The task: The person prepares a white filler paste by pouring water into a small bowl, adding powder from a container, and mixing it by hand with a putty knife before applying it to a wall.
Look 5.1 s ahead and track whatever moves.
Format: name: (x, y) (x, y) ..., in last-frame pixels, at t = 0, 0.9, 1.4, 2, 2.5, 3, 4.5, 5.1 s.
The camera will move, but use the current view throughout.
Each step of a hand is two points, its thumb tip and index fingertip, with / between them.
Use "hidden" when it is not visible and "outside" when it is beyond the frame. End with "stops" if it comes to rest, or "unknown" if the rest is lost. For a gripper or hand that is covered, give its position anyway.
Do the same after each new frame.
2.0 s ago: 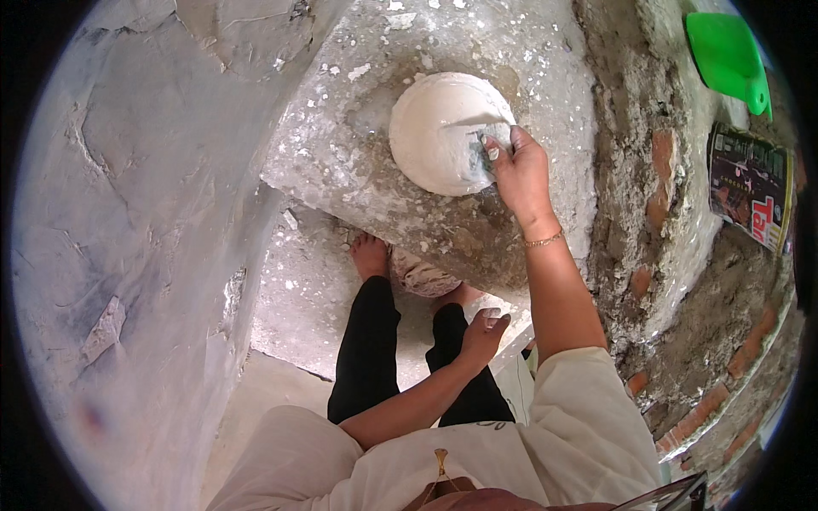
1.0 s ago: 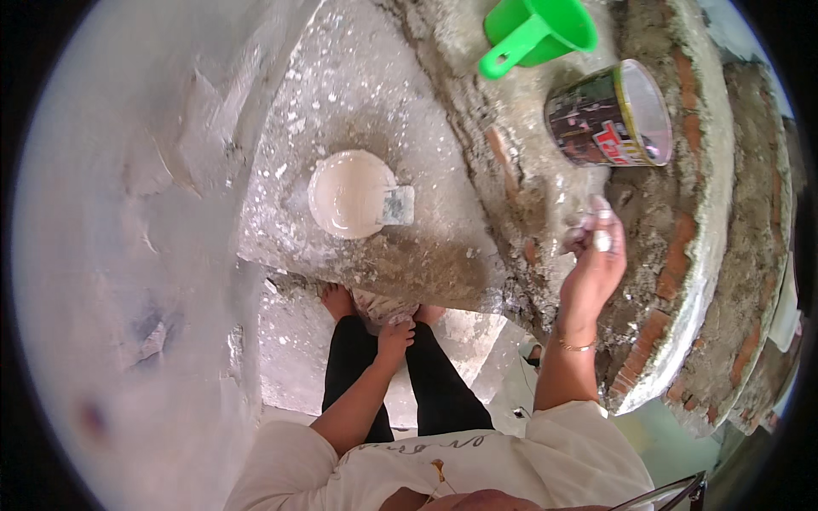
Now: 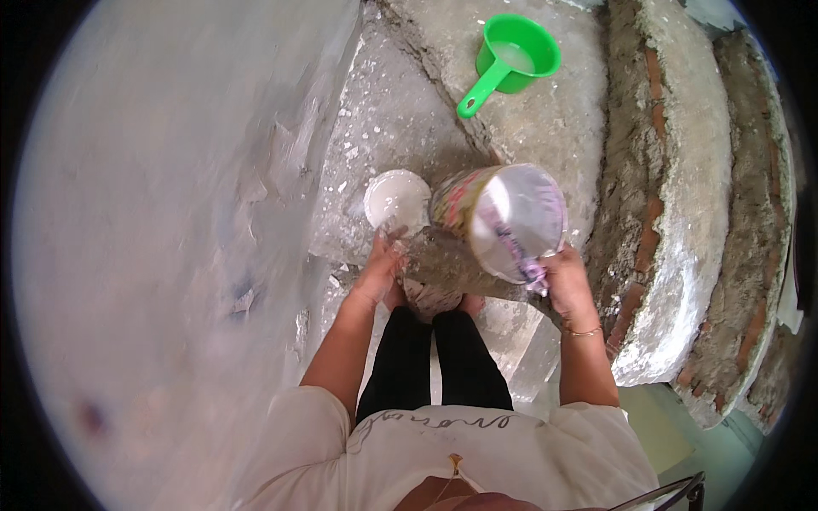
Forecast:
Tango wafer tin: (498, 218) (371, 271) (367, 267) (354, 261) (349, 239) (361, 236) (356, 235) (340, 254)
narrow putty knife with purple handle: (511, 245) (394, 287) (401, 289) (407, 292) (468, 278) (482, 280) stops
left hand: (400, 247)/(390, 221) (365, 296)/(318, 257) (389, 309)/(313, 255) (381, 294)/(303, 251) (373, 263)/(300, 231) (379, 227)/(305, 198) (377, 237)/(308, 196) (340, 246)/(272, 231)
right hand: (538, 259)/(530, 239) (421, 282)/(432, 259) (398, 287)/(397, 276) (423, 314)/(421, 301) (478, 307)/(478, 299) (489, 310)/(491, 303) stops

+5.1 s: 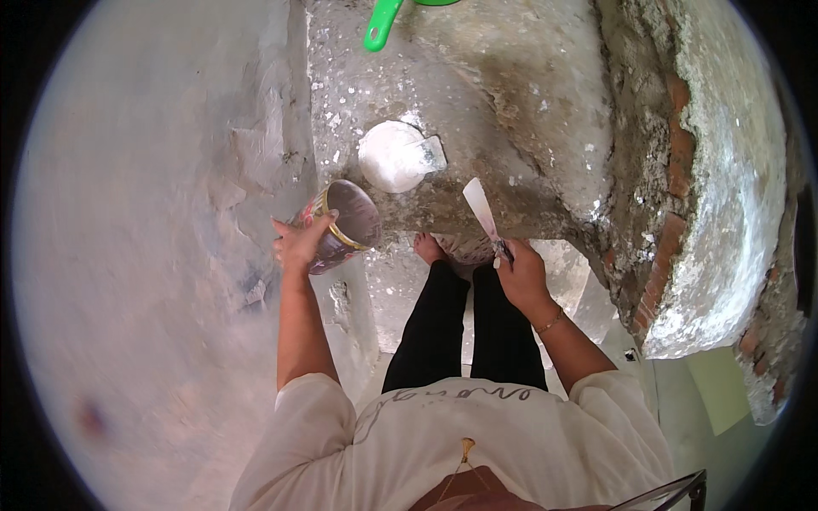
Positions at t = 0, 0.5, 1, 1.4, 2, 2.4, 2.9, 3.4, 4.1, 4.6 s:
wide metal scraper: (431, 155) (431, 155) (431, 155) (431, 155) (431, 155) (431, 155) (431, 155) (431, 155) (451, 150) (442, 153)
Tango wafer tin: (336, 226) (434, 205) (494, 143) (547, 123) (558, 88) (551, 68) (554, 52) (528, 51) stops
narrow putty knife with purple handle: (488, 222) (516, 256) (627, 241) (608, 193) (602, 136) (615, 139) (591, 63) (486, 26) hidden hidden
left hand: (331, 219)/(271, 222) (377, 233)/(358, 184) (422, 185)/(396, 124) (519, 157)/(436, 84) (543, 108)/(464, 70) (538, 91)/(462, 58) (555, 69)/(473, 55) (480, 150)/(438, 135) (495, 252)/(505, 256) (510, 246)/(513, 247)
right hand: (505, 254)/(502, 243) (551, 296)/(549, 258) (627, 300)/(638, 263) (624, 249)/(626, 216) (644, 189)/(644, 156) (649, 200)/(653, 168) (643, 114)/(635, 81) (533, 227)/(509, 186) (467, 149)/(476, 137) (446, 117)/(444, 111)

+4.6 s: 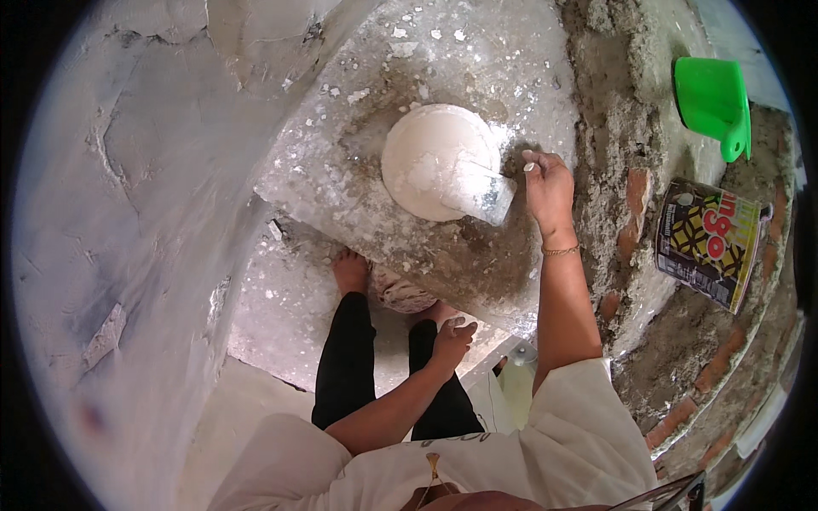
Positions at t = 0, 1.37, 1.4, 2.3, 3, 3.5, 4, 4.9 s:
wide metal scraper: (486, 195) (479, 169) (478, 167) (460, 168) (490, 119) (512, 148) (520, 145) (492, 193)
right hand: (531, 166)/(528, 156) (496, 196)/(494, 183) (500, 194)/(498, 180) (477, 197)/(470, 182) (513, 131)/(511, 122) (537, 176)/(531, 163) (537, 173)/(540, 168) (493, 206)/(491, 200)

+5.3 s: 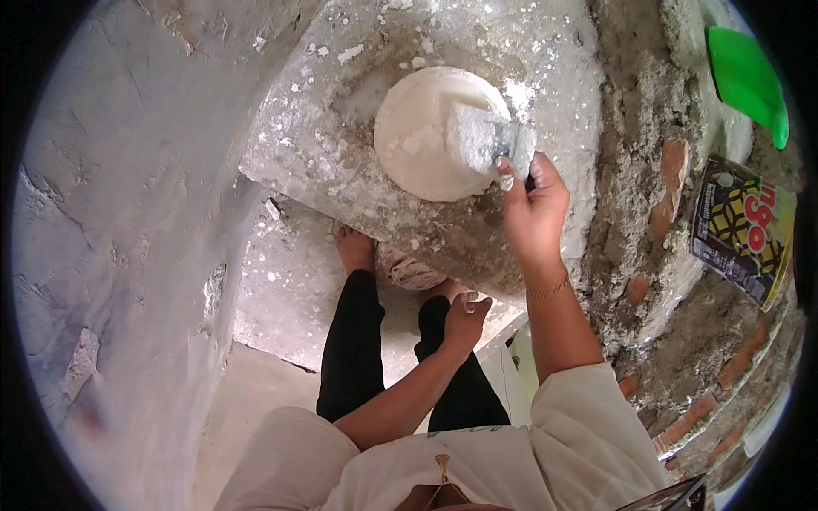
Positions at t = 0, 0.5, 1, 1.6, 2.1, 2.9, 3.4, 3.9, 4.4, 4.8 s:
wide metal scraper: (498, 143) (476, 146) (518, 130) (500, 106) (465, 146) (510, 109) (458, 116) (518, 147) (491, 137) (483, 132)
right hand: (505, 171)/(502, 160) (494, 167)/(489, 156) (534, 140)/(536, 137) (523, 117)/(523, 111) (495, 146)/(492, 128) (528, 132)/(526, 115) (483, 141)/(477, 123) (530, 163)/(528, 159) (502, 150)/(501, 151) (496, 147)/(495, 140)

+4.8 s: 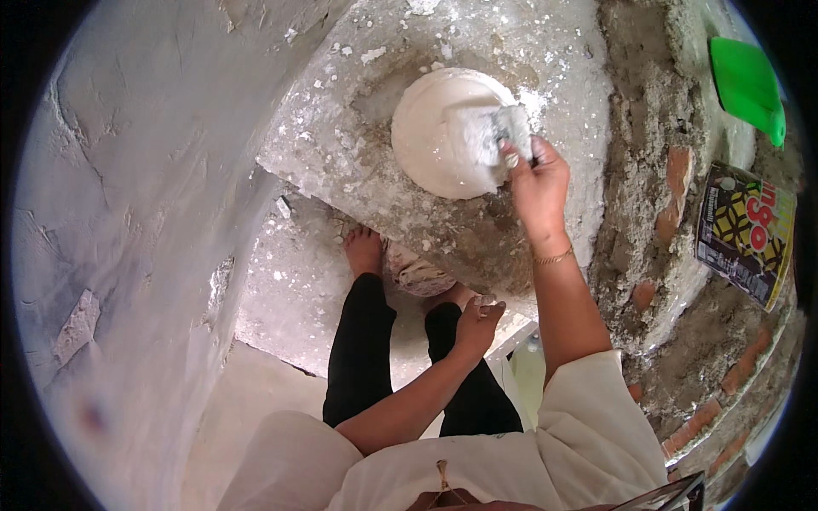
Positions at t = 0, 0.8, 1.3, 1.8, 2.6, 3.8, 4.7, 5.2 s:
wide metal scraper: (492, 134) (505, 159) stops
Tango wafer tin: (745, 234) (745, 234) (745, 234) (745, 232) (717, 428) hidden hidden (500, 257)
narrow putty knife with purple handle: hidden hidden (766, 200) (760, 208) outside (694, 433) hidden (671, 439)
left hand: (501, 306)/(486, 296) (490, 311)/(480, 297) (434, 316)/(436, 309) (455, 336)/(445, 305) unknown
right hand: (504, 152)/(503, 145) (521, 170)/(539, 178) (711, 325)/(674, 305) (721, 277)/(710, 267) (646, 428)/(663, 382) (662, 408)/(689, 353) (633, 467)/(664, 442) (603, 429)/(618, 414)

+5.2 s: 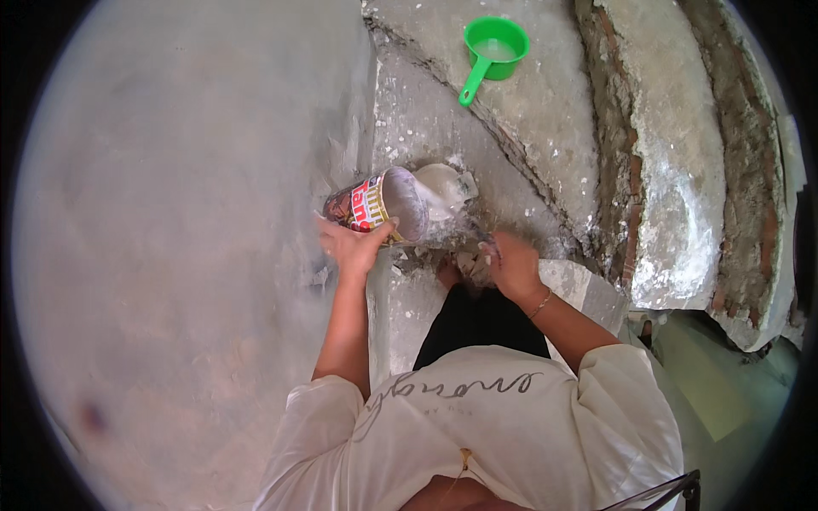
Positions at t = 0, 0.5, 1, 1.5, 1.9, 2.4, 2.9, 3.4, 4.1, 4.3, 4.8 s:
Tango wafer tin: (374, 208) (385, 221) (391, 217) (397, 211) (398, 217) (400, 218) (412, 213) (406, 214) (407, 210) (407, 211) (413, 237)
narrow putty knife with purple handle: (463, 222) (524, 229) (542, 238) (541, 231) (537, 232) (513, 227) (470, 224) (464, 229) (470, 222) (467, 220) (493, 215)
left hand: (390, 225)/(313, 218) (404, 217)/(344, 217) (419, 199)/(374, 184) (429, 184)/(413, 198) (425, 188)/(409, 203) (426, 186)/(408, 205) (435, 181)/(414, 206) (431, 178)/(402, 202) (432, 176)/(400, 193) (435, 177)/(398, 187) (399, 218)/(377, 217)
right hand: (490, 249)/(494, 240) (535, 260)/(541, 258) (546, 271)/(550, 266) (542, 264)/(548, 264) (539, 263)/(545, 261) (521, 262)/(523, 256) (481, 247)/(481, 246) (477, 253)/(473, 249) (468, 245)/(470, 248) (467, 245)/(470, 250) (503, 246)/(502, 247)

